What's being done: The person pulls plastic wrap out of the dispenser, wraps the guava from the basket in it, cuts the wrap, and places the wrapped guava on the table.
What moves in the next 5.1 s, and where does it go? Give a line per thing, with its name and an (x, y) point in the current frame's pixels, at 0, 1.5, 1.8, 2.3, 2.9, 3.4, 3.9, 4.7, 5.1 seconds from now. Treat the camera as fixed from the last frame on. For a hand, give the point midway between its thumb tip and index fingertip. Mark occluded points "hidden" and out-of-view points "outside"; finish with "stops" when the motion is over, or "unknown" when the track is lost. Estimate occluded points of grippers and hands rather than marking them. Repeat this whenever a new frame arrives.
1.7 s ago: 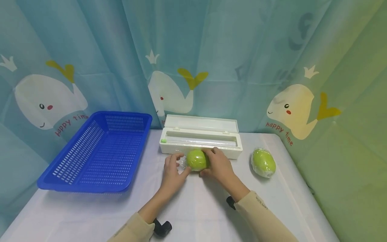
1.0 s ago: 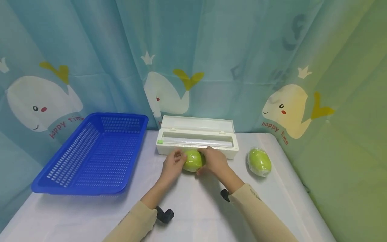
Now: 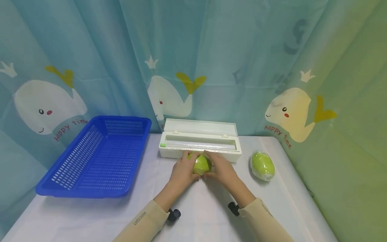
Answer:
right hand: (203, 165) (197, 165) (197, 165) (197, 165) (198, 164) (198, 165) (215, 156) (212, 161) (210, 164)

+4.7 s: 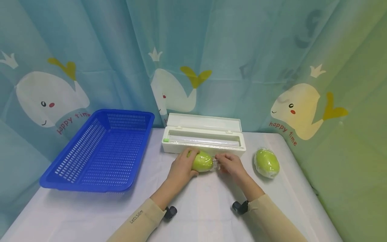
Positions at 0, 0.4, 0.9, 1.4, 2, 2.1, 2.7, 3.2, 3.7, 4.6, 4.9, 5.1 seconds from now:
right hand: (215, 157) (214, 161) (201, 163) (201, 161) (200, 161) (199, 161) (200, 163) (200, 160) (203, 166) (201, 160) stops

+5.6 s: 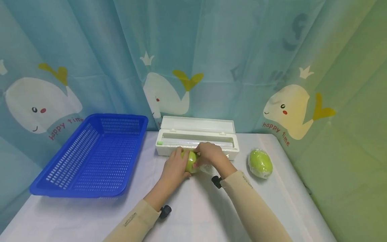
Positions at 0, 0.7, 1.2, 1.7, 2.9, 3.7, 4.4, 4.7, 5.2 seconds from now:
small green slide cutter: (160, 143) (160, 143) (160, 143) (160, 143) (160, 141) (220, 145) (235, 147) stops
left hand: (190, 165) (190, 163) (189, 162) (185, 156) (163, 142) (161, 141) (161, 141) (158, 145) (179, 151)
right hand: (194, 163) (203, 170) (208, 165) (213, 157) (163, 144) (218, 147) (237, 149) (233, 149) (214, 150)

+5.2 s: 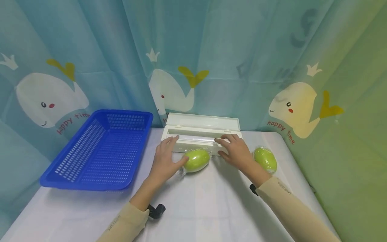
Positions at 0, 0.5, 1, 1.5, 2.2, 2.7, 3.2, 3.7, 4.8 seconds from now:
left hand: (183, 147) (199, 157) (199, 162) (198, 166) (198, 159) (196, 148) (195, 149) (196, 156) (202, 166)
right hand: (218, 147) (217, 150) (214, 157) (215, 157) (204, 165) (200, 170) (198, 172) unknown

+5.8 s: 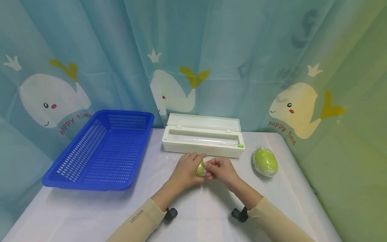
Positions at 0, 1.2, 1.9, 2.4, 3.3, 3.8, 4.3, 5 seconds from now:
green guava in clear plastic wrap: (199, 169) (197, 175) (198, 175) (196, 174) (200, 176) (202, 168) (210, 172) (224, 177)
left hand: (206, 167) (192, 159) (194, 159) (192, 155) (192, 155) (194, 162) (204, 170) (221, 176)
right hand: (205, 167) (198, 177) (196, 177) (198, 176) (202, 175) (213, 169) (219, 171) (228, 172)

